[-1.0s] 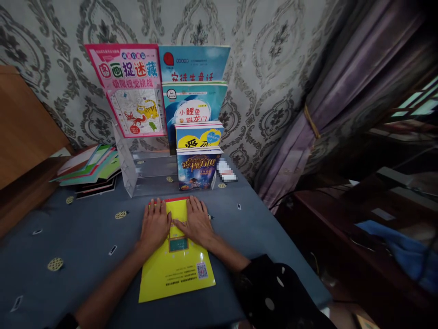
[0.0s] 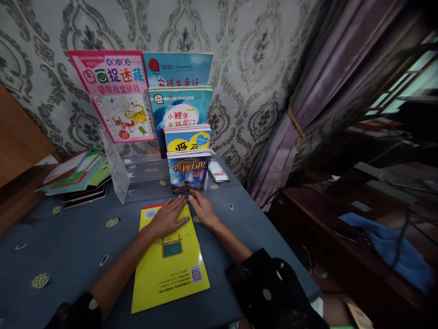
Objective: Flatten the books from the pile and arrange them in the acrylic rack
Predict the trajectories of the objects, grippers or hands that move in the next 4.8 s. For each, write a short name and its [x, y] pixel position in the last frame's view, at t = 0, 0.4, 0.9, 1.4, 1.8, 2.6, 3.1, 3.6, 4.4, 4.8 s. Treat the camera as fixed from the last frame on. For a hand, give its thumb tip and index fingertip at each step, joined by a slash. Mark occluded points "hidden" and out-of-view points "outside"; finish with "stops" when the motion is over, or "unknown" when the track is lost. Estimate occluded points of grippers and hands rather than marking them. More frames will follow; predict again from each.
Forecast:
yellow math workbook: [169, 251] [168, 251] [168, 250] [168, 247] [166, 249] [162, 251] [162, 254] [162, 250] [164, 276] [162, 296]
left hand: [189, 219]/[188, 200] [187, 218]/[192, 208] [190, 238]/[202, 229] [201, 295]/[217, 290] [181, 264]/[193, 251] [143, 220]/[154, 210] [143, 223]/[154, 211] [143, 223]/[153, 211] [150, 247]/[153, 225] [149, 257]/[152, 234]
right hand: [188, 197]/[186, 190] [187, 198]/[181, 192] [184, 203]/[178, 200] [184, 208]/[178, 202] [182, 214]/[176, 205] [129, 318]/[122, 283] [170, 313]/[160, 272] [176, 228]/[176, 212] [186, 263]/[175, 246] outside/[187, 308]

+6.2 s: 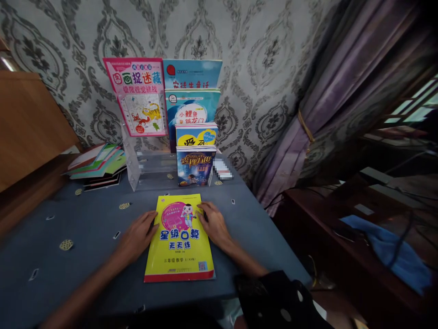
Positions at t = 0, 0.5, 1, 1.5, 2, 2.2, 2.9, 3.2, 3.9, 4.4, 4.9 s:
left hand: [157, 224]/[159, 215] [163, 211]/[162, 201] [177, 208]/[177, 198] [192, 204]/[198, 197] [190, 203]/[201, 195] [192, 202]/[200, 192] [194, 204]/[200, 197] [195, 204]/[199, 197] [196, 210]/[200, 201] [214, 303]/[216, 256] [181, 305]/[182, 256]
right hand: [199, 212]/[196, 207] [199, 216]/[193, 210] [199, 217]/[193, 211] [199, 218]/[192, 212] [197, 211]/[193, 198] [196, 208]/[194, 194] [202, 227]/[196, 214] [209, 252]/[198, 234] [219, 288]/[203, 278] stops

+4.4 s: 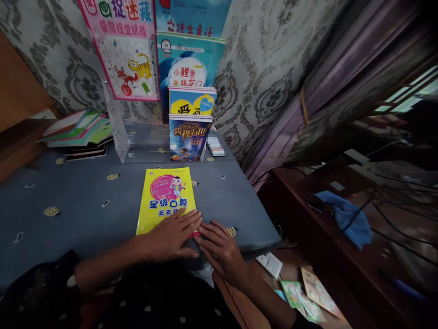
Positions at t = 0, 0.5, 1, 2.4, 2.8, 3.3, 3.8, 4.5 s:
left hand: [199, 256]/[204, 221] [170, 259]/[172, 220] [166, 204]/[163, 183] [158, 181]/[157, 170] [173, 184]/[171, 170] [199, 245]/[211, 220] [193, 245]/[209, 229] [162, 205]/[171, 193]
right hand: [202, 245]/[190, 238] [202, 245]/[190, 240] [203, 244]/[191, 236] [177, 177]/[179, 168] [180, 172]/[179, 166] [179, 174]/[178, 167] [189, 192]/[184, 181] [189, 228]/[185, 209]

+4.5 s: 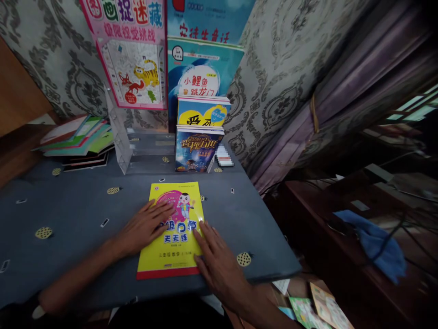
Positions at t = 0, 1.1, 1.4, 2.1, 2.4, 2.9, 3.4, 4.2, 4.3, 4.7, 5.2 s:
yellow math workbook: [173, 226] [151, 217] [152, 218] [152, 220] [148, 220] [164, 206] [161, 204] [160, 206] [160, 206] [162, 207] [159, 209]
left hand: [167, 226]/[176, 211] [185, 209]/[185, 213] [184, 207]/[189, 210] [170, 213]/[177, 208] [146, 224]/[151, 208] [163, 219]/[162, 203] [170, 226]/[186, 217] [172, 236]/[192, 242] [174, 237]/[190, 244] [151, 208]/[159, 198] [143, 197]/[140, 185]
right hand: [198, 255]/[192, 231] [209, 199]/[202, 195] [209, 201]/[199, 194] [198, 213]/[193, 207] [184, 207]/[186, 198] [181, 183]/[182, 173] [179, 183]/[182, 174] [181, 213]/[181, 195] [182, 223]/[182, 202] [183, 241]/[181, 215] [183, 244]/[181, 219]

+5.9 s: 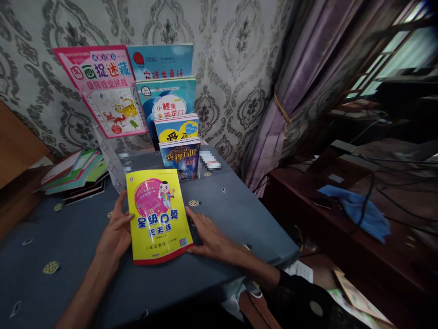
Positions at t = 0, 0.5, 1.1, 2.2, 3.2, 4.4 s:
yellow math workbook: [158, 216] [158, 211] [163, 231] [169, 222] stops
left hand: [137, 212]/[127, 190] [133, 212]/[130, 196] [136, 224]/[141, 224] [141, 229]/[156, 222] [147, 205]/[150, 196] [164, 206]/[169, 201]
right hand: [186, 249]/[185, 206] [187, 247]/[181, 236] [183, 195]/[178, 196] [156, 205]/[153, 195] [175, 196]/[174, 186] [172, 203]/[167, 198]

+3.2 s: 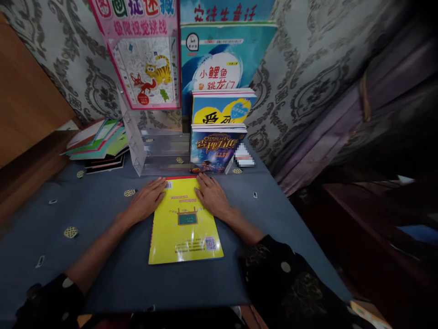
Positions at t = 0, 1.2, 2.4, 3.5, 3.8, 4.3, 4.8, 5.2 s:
left hand: [165, 193]/[168, 182] [182, 198]/[189, 192] [180, 194]/[173, 181] [199, 190]/[207, 184] [200, 196]/[209, 189] [202, 216]/[214, 208] [202, 276]/[225, 270] [203, 280]/[216, 272]
right hand: [196, 188]/[195, 176] [191, 196]/[186, 188] [195, 215]/[194, 197] [206, 203]/[203, 186] [211, 195]/[210, 180] [213, 194]/[206, 185] [209, 199]/[202, 192] [186, 236]/[180, 218]

